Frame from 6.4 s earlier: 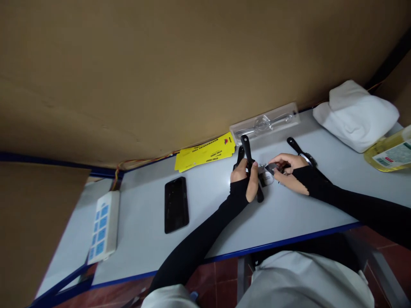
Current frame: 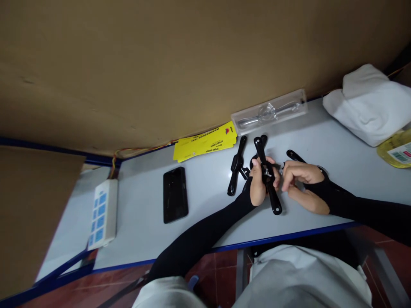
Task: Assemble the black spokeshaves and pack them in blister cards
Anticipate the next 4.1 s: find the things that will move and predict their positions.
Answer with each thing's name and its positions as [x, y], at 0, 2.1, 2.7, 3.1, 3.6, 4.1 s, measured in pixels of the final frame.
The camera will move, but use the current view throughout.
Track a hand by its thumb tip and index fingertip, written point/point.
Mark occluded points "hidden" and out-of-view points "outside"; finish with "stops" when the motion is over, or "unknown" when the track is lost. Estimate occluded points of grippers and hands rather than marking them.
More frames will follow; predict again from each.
black spokeshave body: [268, 174] [261, 163] [239, 162] [239, 161] [245, 159] [245, 159]
black spokeshave body: [315, 170] hidden hidden [323, 176] [317, 175] [316, 175]
left hand: [252, 158]/[275, 164] [266, 148]/[263, 160] [253, 150]/[243, 154] [248, 152]/[241, 150] [245, 175]/[251, 168] [258, 186]/[256, 189]
right hand: [280, 191]/[280, 192] [278, 164]/[283, 163] [282, 165]/[281, 161] [304, 171]/[306, 160] [297, 167]/[301, 166] [296, 168]/[300, 164]

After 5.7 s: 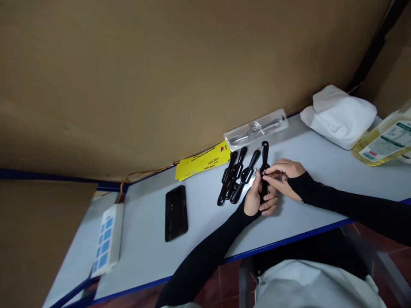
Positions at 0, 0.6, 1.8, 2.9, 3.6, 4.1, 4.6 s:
right hand: [264, 177]/[266, 177] [270, 172]/[266, 174] [269, 187]/[262, 183] [271, 186]/[274, 190] [272, 184]/[268, 182] [271, 186]/[266, 186] [270, 183]/[275, 190]

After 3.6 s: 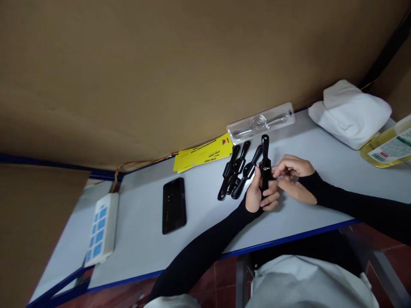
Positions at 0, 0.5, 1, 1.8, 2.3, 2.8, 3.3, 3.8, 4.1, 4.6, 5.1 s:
black spokeshave body: [265, 167] [264, 166] [265, 167] [264, 168] [264, 167] [243, 166] [229, 166] [227, 172] [230, 171] stops
slotted steel blade: hidden hidden hidden hidden hidden [286, 157] [285, 162] [283, 167] [285, 162] stops
black cap iron: hidden hidden hidden hidden hidden [284, 165] [282, 176] stops
left hand: [258, 164]/[284, 174] [257, 163]/[280, 178] [256, 163]/[281, 178] [256, 163]/[280, 175] [269, 169]/[277, 174] unknown
right hand: [277, 182]/[274, 179] [277, 183]/[272, 184] [276, 180]/[280, 188] [275, 183]/[276, 186] [266, 178]/[271, 169] [282, 159]/[283, 155] [276, 180]/[273, 177] [281, 164]/[282, 165] [290, 148]/[293, 150] [297, 144]/[303, 145] [296, 145]/[301, 144]

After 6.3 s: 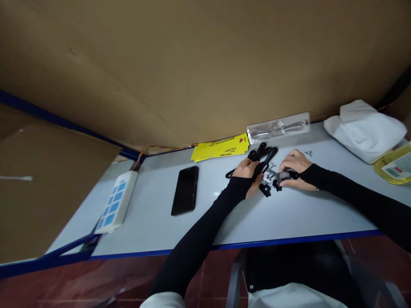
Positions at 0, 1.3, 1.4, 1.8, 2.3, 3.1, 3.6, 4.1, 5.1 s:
black spokeshave body: [259, 169] [279, 189] [278, 182] [282, 170] [276, 172] [277, 176] stops
slotted steel blade: [281, 178] [286, 181] [286, 170] [286, 163] [284, 168] [279, 174] stops
left hand: [261, 174]/[260, 162] [282, 199]/[286, 185] [268, 184]/[279, 168] [281, 174]/[284, 168] [281, 175]/[283, 174] [286, 181]/[283, 180] [282, 176]/[279, 178] [281, 174]/[275, 180] [275, 172]/[274, 184]
right hand: [279, 182]/[281, 174] [284, 184]/[290, 184] [285, 174]/[291, 174] [279, 169]/[289, 171] [282, 170]/[289, 174] [282, 173]/[270, 166] stops

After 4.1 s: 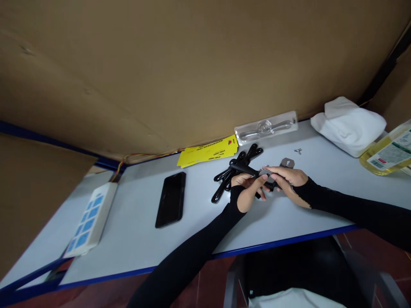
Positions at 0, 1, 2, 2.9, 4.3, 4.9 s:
black spokeshave body: [264, 177] [264, 177] [247, 166] [267, 180] [263, 180] [263, 180]
slotted steel blade: [266, 174] [267, 174] [247, 163] [266, 179] hidden hidden
black cap iron: hidden hidden [287, 176] [270, 175] stops
left hand: [270, 174]/[266, 180] [265, 172]/[264, 185] [243, 159]/[240, 170] [271, 173]/[267, 184] [269, 172]/[266, 184] [266, 172]/[264, 182]
right hand: [271, 175]/[260, 170] [272, 176]/[261, 168] [282, 174]/[278, 169] [268, 179]/[275, 171] [270, 179]/[262, 172] [271, 178]/[265, 170]

